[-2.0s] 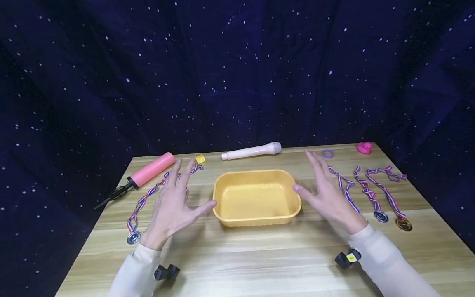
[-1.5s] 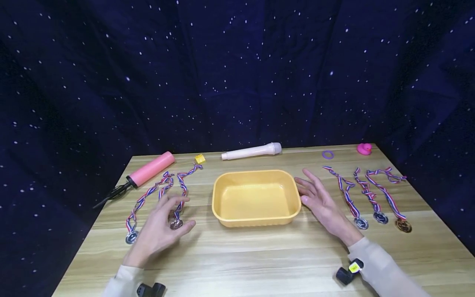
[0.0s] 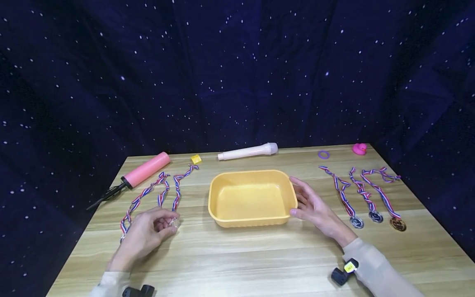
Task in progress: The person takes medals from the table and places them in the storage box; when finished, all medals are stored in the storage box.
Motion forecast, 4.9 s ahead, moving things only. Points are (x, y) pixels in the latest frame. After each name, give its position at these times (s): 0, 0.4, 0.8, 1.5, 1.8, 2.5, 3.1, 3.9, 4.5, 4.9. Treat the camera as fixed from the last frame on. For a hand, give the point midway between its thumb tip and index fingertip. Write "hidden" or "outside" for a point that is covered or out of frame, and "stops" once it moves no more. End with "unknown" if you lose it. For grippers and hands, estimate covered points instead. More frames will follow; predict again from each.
silver medal with striped ribbon: (173, 223) (174, 220) (174, 218) (178, 213) (179, 207) (179, 172) (187, 138) (241, 125) (263, 158) (270, 183)
left hand: (175, 222) (176, 217) (175, 216) (181, 215) (181, 209) (180, 175) (189, 141) (240, 129) (262, 161) (265, 182)

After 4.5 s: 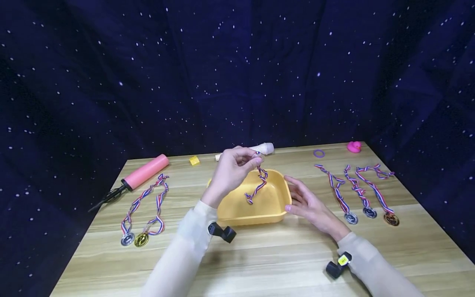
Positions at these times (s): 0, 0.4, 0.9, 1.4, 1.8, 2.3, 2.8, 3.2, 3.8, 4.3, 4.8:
silver medal with striped ribbon: (257, 157) (264, 181) (267, 195) (265, 204) stops
left hand: (256, 160) (260, 180) (260, 191) (256, 194) (260, 185) (238, 174) (199, 181) (172, 195) (154, 218) (152, 228) (151, 237)

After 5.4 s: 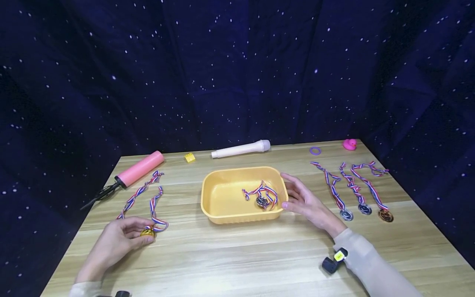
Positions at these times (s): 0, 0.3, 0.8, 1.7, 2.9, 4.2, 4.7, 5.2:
gold medal with striped ribbon: (148, 233) (151, 227) (156, 215) (161, 175) (227, 155) (246, 197) (243, 205) (243, 204)
left hand: (152, 229) (155, 225) (160, 215) (165, 175) (227, 158) (241, 194) (237, 193) (234, 184)

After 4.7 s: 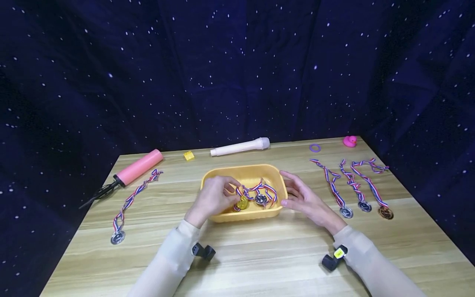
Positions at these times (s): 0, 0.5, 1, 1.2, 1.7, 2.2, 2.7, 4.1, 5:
silver medal with striped ribbon: (118, 238) (118, 238) (118, 238) (118, 238) (118, 238) (118, 238) (118, 238) (128, 233) (134, 228)
left hand: (236, 191) (233, 183) (209, 175) (192, 175) (152, 184) (127, 207) (126, 220) (133, 230) (136, 227)

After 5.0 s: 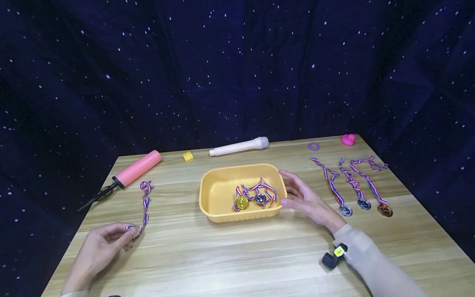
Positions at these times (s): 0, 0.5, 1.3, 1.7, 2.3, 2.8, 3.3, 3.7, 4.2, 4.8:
silver medal with striped ribbon: (133, 229) (134, 221) (140, 187) (149, 169) (179, 135) (207, 150) (222, 179) (227, 190) (225, 199) (222, 205)
left hand: (135, 228) (137, 221) (144, 190) (151, 171) (180, 139) (208, 152) (221, 179) (226, 190) (226, 196) (213, 181)

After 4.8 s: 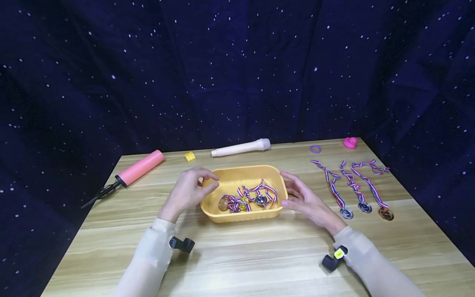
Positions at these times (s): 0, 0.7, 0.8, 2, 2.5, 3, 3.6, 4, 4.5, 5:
silver medal with striped ribbon: (347, 213) (347, 213) (347, 213) (347, 213) (347, 213) (346, 213) (344, 213) (343, 213) (342, 213) (338, 206)
left hand: (214, 181) (206, 188) stops

